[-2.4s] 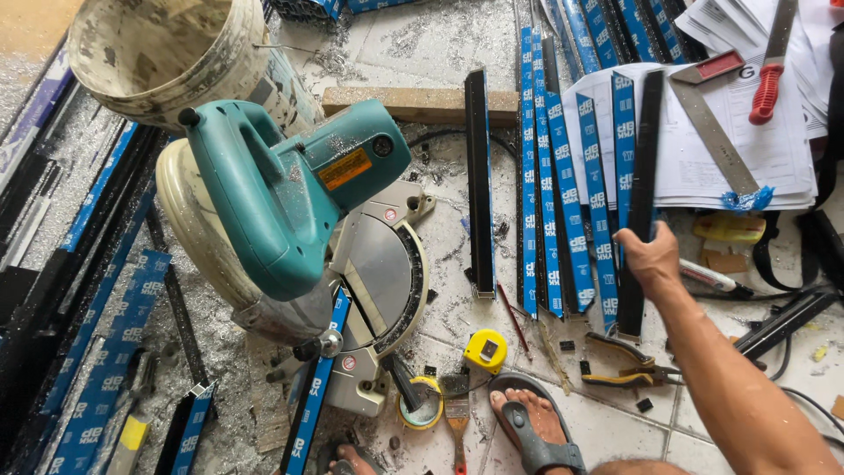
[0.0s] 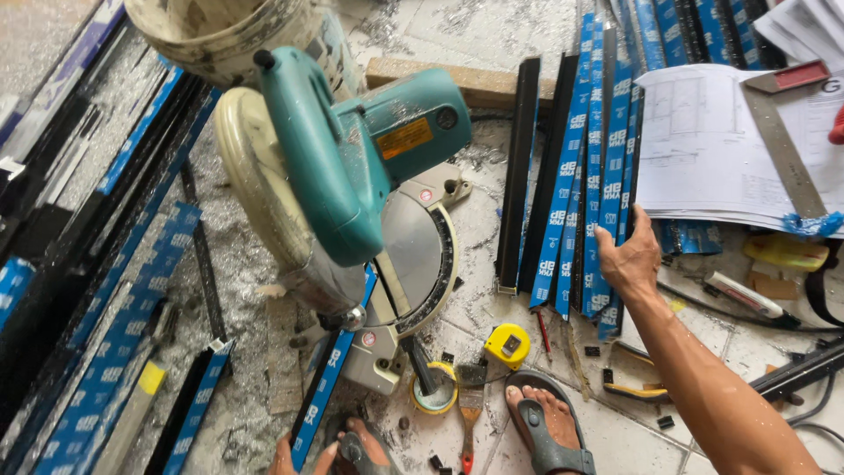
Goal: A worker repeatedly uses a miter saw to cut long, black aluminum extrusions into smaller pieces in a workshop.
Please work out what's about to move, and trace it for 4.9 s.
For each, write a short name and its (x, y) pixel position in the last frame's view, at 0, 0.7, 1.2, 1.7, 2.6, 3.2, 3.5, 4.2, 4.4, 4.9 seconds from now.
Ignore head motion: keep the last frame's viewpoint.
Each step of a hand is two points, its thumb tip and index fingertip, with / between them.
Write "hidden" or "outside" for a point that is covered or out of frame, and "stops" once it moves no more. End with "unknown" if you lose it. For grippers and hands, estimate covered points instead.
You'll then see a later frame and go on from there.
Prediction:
long black extrusion with blue film: (323, 383) outside (335, 417) (318, 461) outside outside outside (249, 471) (246, 459) outside
short black mitered extrusion: (629, 198) (601, 241) stops
left hand: (334, 440)/(302, 436) (302, 408)/(313, 405) (317, 388)/(319, 400) (312, 397)/(317, 413) (318, 418)/(327, 432) outside outside unknown
right hand: (599, 227)/(638, 204) (513, 274)/(506, 243) (460, 358)/(448, 335) (406, 375)/(390, 335) (344, 410)/(352, 419) (382, 409)/(350, 384) (403, 426)/(380, 396) (378, 409)/(378, 370) (420, 383)/(416, 358) (486, 380)/(478, 367)

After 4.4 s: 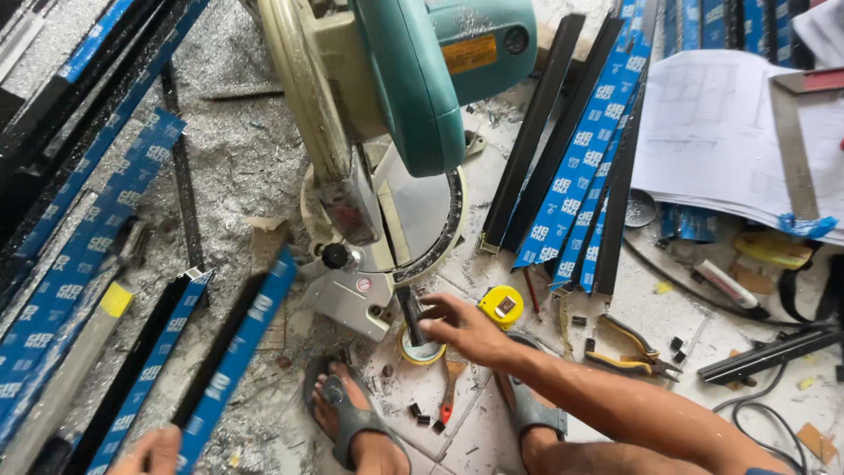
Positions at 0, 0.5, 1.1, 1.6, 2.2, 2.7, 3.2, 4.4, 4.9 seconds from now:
long black extrusion with blue film: (211, 389) (145, 466) (147, 367) stops
short black mitered extrusion: (617, 198) (617, 198) (619, 191) (655, 216) (620, 286) (648, 347) (585, 375) (623, 197) (623, 197)
short black extrusion with blue film: hidden hidden (167, 318) (200, 424) (633, 468) (717, 372) outside (324, 382) (302, 352)
left hand: (285, 389)/(290, 390) (191, 328)/(191, 343) (153, 367)/(178, 390) outside/(233, 470) outside outside outside (350, 372)/(325, 364) (336, 320)/(293, 309)
right hand: (422, 327)/(415, 303) (480, 333)/(472, 320) (585, 216)/(596, 228) (649, 273)/(676, 250) (696, 392)/(705, 333) outside/(815, 439) outside (511, 355)/(501, 296) unknown

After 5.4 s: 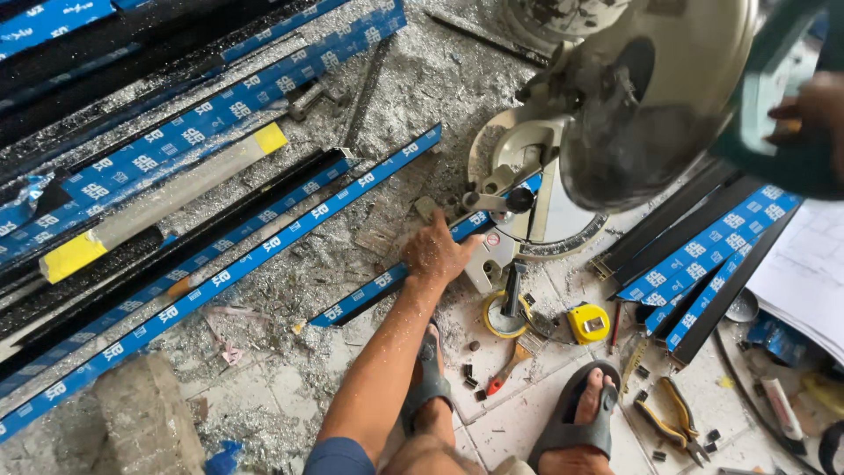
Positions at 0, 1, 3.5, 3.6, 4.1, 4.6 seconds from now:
teal miter saw: (666, 106) (558, 146) (648, 94) stops
short black extrusion with blue film: (422, 257) (414, 254) (441, 258) (426, 258) stops
left hand: (479, 236)/(441, 222) (486, 230)/(446, 212) (488, 241)/(464, 218) (496, 241)/(457, 212) (482, 233)/(448, 216) (415, 231)/(372, 213)
right hand: (816, 142)/(810, 149) (653, 243)/(739, 198) (552, 225)/(576, 224) (553, 229)/(541, 202) (515, 205)/(528, 192) (539, 254)/(552, 211)

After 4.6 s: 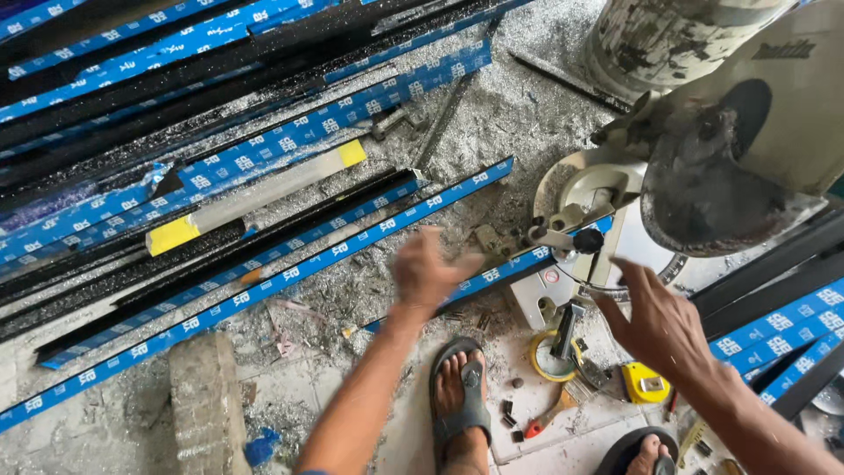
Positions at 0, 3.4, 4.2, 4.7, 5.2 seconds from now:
teal miter saw: (732, 152) (732, 152) (732, 152) (723, 180) (712, 213)
long black extrusion with blue film: (244, 297) (303, 215) (333, 203) stops
short black extrusion with blue film: (491, 274) (491, 274) (506, 289) (498, 292) (483, 281)
left hand: (474, 257)/(435, 235) (311, 210)/(277, 222) (544, 275)/(502, 242) (540, 276)/(504, 251) (542, 271)/(508, 245)
right hand: (597, 297)/(615, 257) (550, 245)/(552, 204) outside unknown

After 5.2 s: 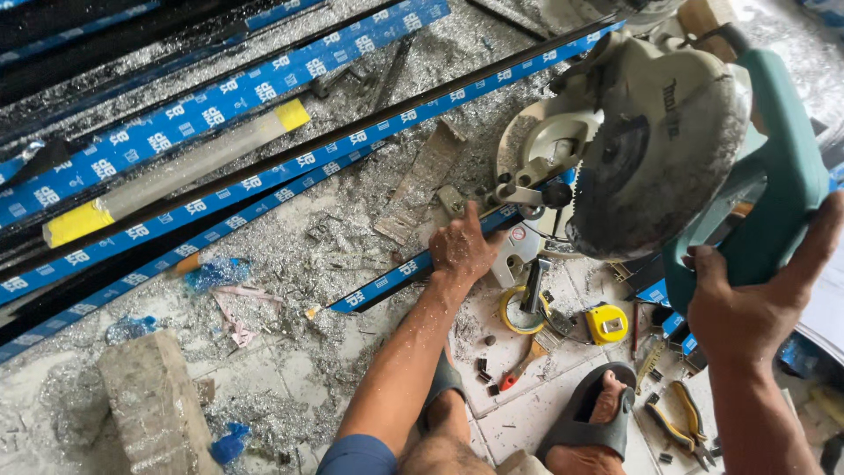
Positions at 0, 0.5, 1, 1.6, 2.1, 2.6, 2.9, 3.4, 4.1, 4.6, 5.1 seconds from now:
teal miter saw: (679, 158) (673, 164) (687, 143) (668, 152) (665, 153) (660, 150) (657, 149) (651, 158) (637, 167) (632, 160) (675, 116)
short black extrusion with blue film: (451, 245) (449, 244) (455, 250) (450, 252) (451, 252) (447, 251) (448, 252) (449, 252) (450, 253) (458, 250) (468, 251)
right hand: (705, 252)/(838, 198) (701, 251)/(814, 211) (752, 220)/(814, 205) (705, 252)/(799, 218) (698, 251)/(794, 228) (695, 253)/(760, 238) (693, 255)/(756, 243) (681, 267)/(769, 246) (659, 284)/(755, 256) (635, 287)/(714, 272) (810, 112)/(798, 154)

